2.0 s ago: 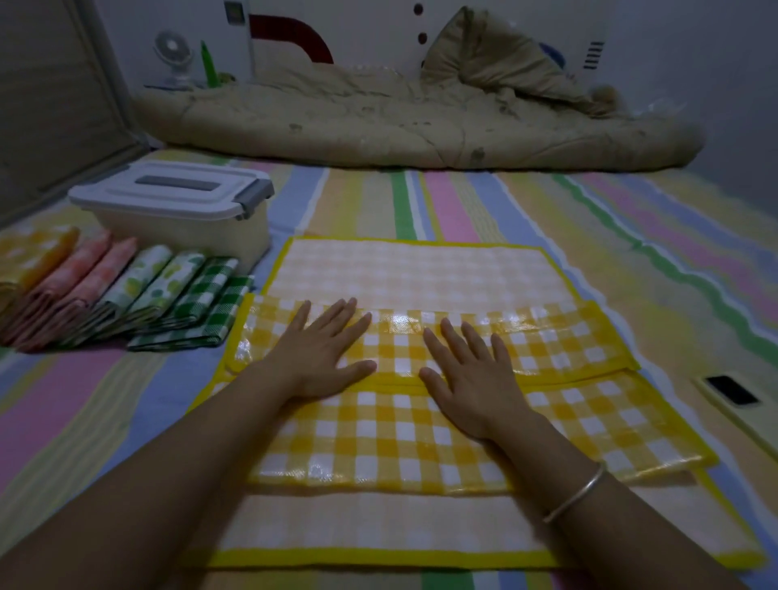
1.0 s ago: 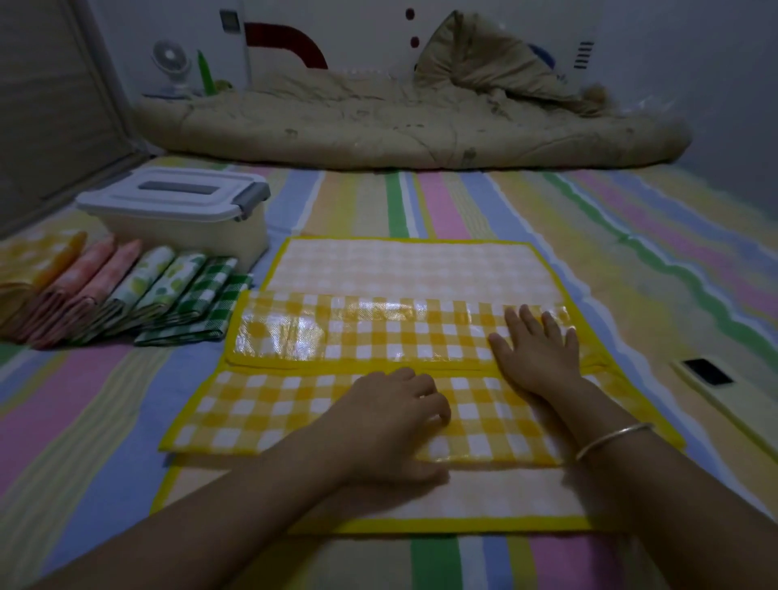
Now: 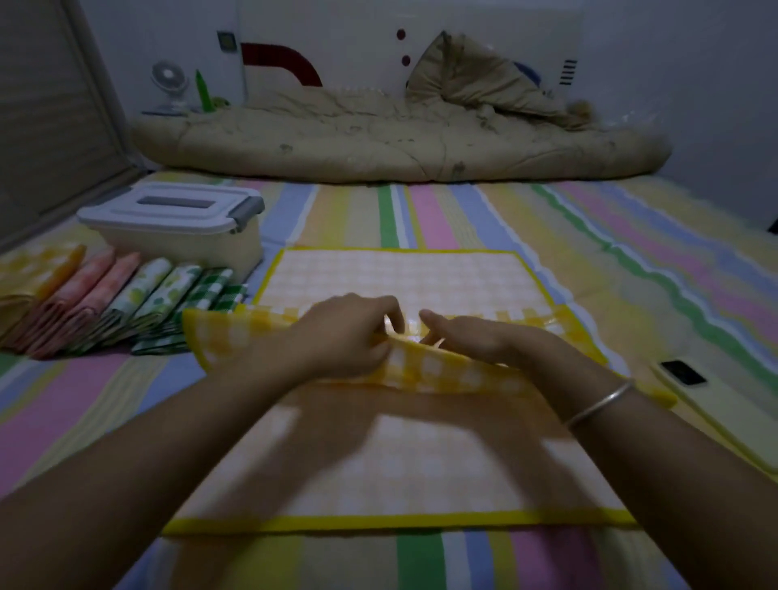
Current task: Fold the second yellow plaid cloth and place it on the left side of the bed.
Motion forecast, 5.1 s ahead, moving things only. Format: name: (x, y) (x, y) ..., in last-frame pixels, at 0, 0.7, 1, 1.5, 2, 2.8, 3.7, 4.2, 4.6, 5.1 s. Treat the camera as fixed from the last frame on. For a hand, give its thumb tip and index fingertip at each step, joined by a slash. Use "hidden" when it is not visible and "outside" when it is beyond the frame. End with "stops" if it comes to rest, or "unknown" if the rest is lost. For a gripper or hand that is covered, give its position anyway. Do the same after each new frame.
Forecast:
yellow plaid cloth: (413, 355) (407, 351) (404, 363) (389, 387) (386, 390) (402, 389) (397, 386) (394, 388) (391, 387) (423, 384)
left hand: (389, 339)/(403, 324) (379, 320)/(382, 313) (379, 319)/(377, 321) (375, 338)/(368, 341) (325, 376)/(332, 340) (399, 386)/(391, 344) (400, 385)/(388, 341) (384, 393)/(392, 354) (399, 401)/(395, 356) (432, 404)/(420, 352)
right hand: (418, 309)/(417, 348) (434, 322)/(431, 306) (439, 333)/(432, 312) (396, 379)/(396, 340) (411, 380)/(400, 344) (417, 384)/(407, 346) (487, 396)/(483, 409) (468, 415)/(458, 427) (469, 394)/(468, 398) (512, 361)/(503, 362)

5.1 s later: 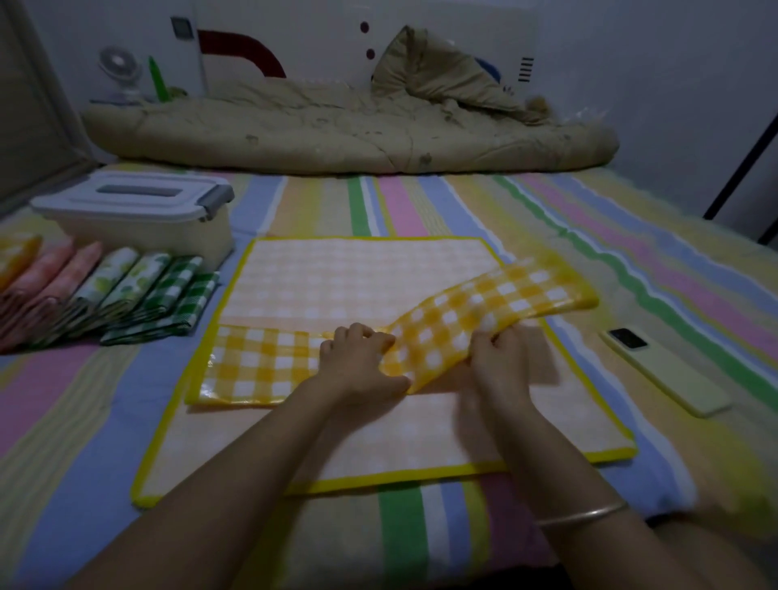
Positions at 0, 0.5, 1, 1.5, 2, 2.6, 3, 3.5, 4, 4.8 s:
yellow plaid cloth: (399, 359) (324, 343) (319, 358) (321, 365) (327, 370) (327, 367) (334, 364) (300, 347) (257, 368) (268, 362)
left hand: (407, 377)/(394, 331) (228, 335)/(248, 344) (253, 348)/(246, 345) (290, 333)/(292, 291) (314, 359)/(313, 322) (323, 379)/(316, 320) (328, 400)/(327, 335) (327, 383)/(320, 328) (239, 322)/(245, 296) (255, 370)/(265, 327)
right hand: (479, 332)/(471, 334) (358, 384)/(338, 333) (332, 351)/(329, 326) (340, 360)/(340, 325) (346, 356)/(356, 320) (378, 348)/(387, 302) (404, 349)/(403, 345) (309, 295)/(305, 300) (254, 368)/(268, 331) (298, 364)/(293, 375)

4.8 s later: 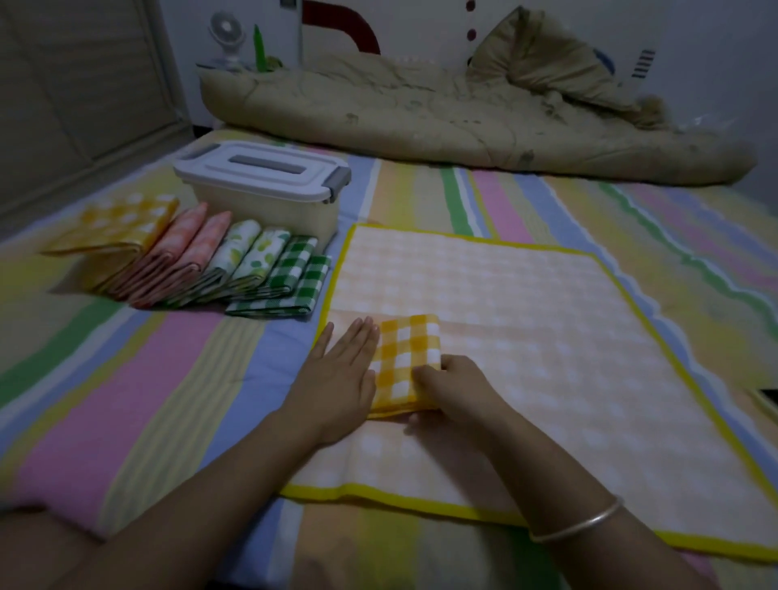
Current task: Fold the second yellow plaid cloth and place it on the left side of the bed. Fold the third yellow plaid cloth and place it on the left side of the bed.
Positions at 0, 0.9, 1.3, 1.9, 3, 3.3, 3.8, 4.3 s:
yellow plaid cloth: (391, 364) (105, 203) (125, 241) (162, 259) (117, 229) stops
left hand: (374, 368)/(378, 322) (39, 206)/(60, 218) (105, 264)/(112, 266) (171, 279)/(170, 242) (279, 304)/(297, 293) (453, 398)/(469, 405) (491, 527)/(475, 432) (480, 450)/(492, 442)
right hand: (416, 369)/(409, 379) (91, 208)/(121, 224) (130, 242)/(144, 254) (203, 310)/(219, 288) (318, 326)/(326, 280) (478, 407)/(467, 391) (530, 534)/(501, 439) (550, 448)/(537, 436)

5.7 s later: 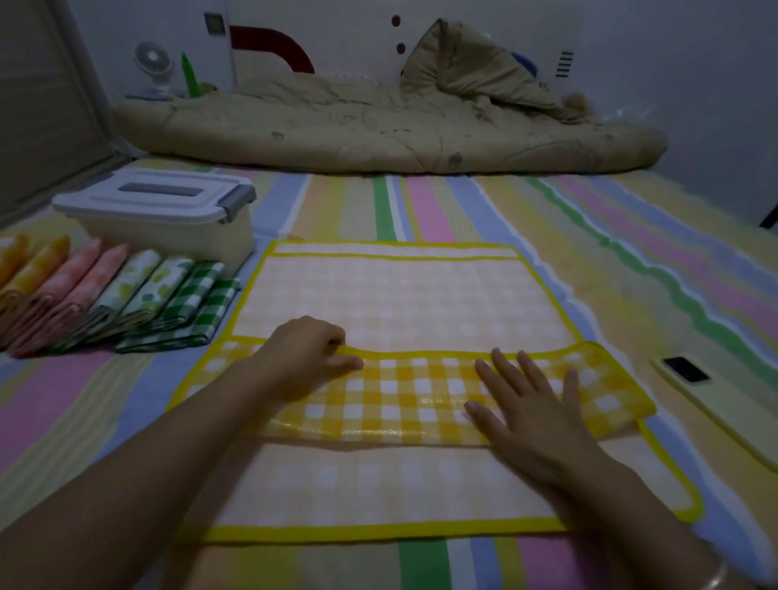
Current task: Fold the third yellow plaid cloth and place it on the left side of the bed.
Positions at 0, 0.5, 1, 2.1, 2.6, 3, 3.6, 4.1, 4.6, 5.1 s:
yellow plaid cloth: (401, 347) (399, 345) (400, 348) (401, 355) (397, 363) (400, 383) (405, 379) (406, 371) (391, 366) (384, 375)
left hand: (363, 356)/(325, 355) (359, 361)/(346, 344) (366, 395)/(369, 353) (307, 421)/(303, 354) (415, 394)/(391, 348) (420, 400)/(393, 345) (422, 400)/(394, 341) (415, 404)/(378, 327) unknown
right hand: (481, 406)/(478, 352) (500, 403)/(510, 355) (495, 408)/(507, 357) (511, 431)/(516, 384) (432, 312)/(420, 282) (413, 301)/(407, 268) (421, 254)/(423, 248) (428, 271)/(428, 264) (440, 275)/(425, 265) (450, 279)/(437, 273)

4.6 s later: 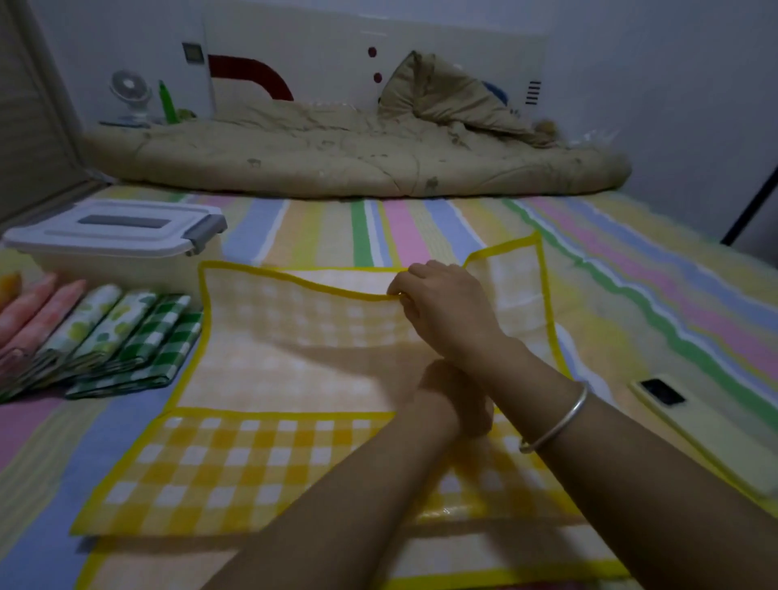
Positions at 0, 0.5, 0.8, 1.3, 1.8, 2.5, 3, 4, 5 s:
yellow plaid cloth: (371, 395) (368, 405) (378, 415) (380, 414) (384, 418) (382, 421) (373, 423) (374, 420) (383, 436)
right hand: (413, 305)/(398, 296) (424, 309)/(411, 303) (420, 361)/(404, 354) (423, 404)/(412, 382) (424, 411)/(414, 393) (371, 374)/(371, 336) (486, 359)/(509, 331) (394, 379)/(400, 343) (381, 475)/(374, 404)

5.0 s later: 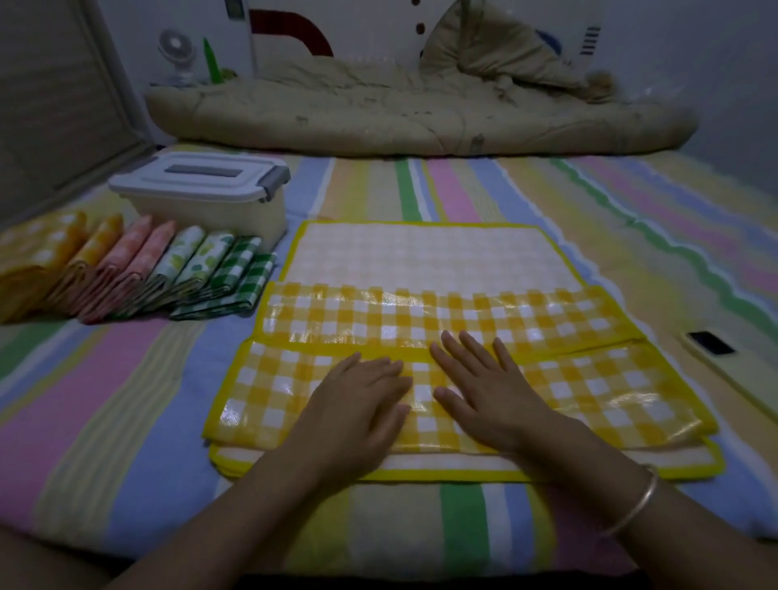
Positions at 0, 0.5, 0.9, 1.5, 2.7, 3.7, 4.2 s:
yellow plaid cloth: (444, 359) (442, 364) (442, 349) (440, 329) (430, 336) stops
left hand: (411, 405)/(416, 374) (418, 465)/(414, 419) (417, 358)/(420, 351) (403, 292)/(406, 288) (421, 324)/(420, 297) (422, 353)/(429, 340) (496, 346)/(477, 299)
right hand: (444, 387)/(431, 337) (437, 393)/(430, 345) (439, 321)/(440, 357) (464, 283)/(475, 280) (435, 324)/(431, 297) (440, 326)/(436, 300) (595, 282)/(615, 272)

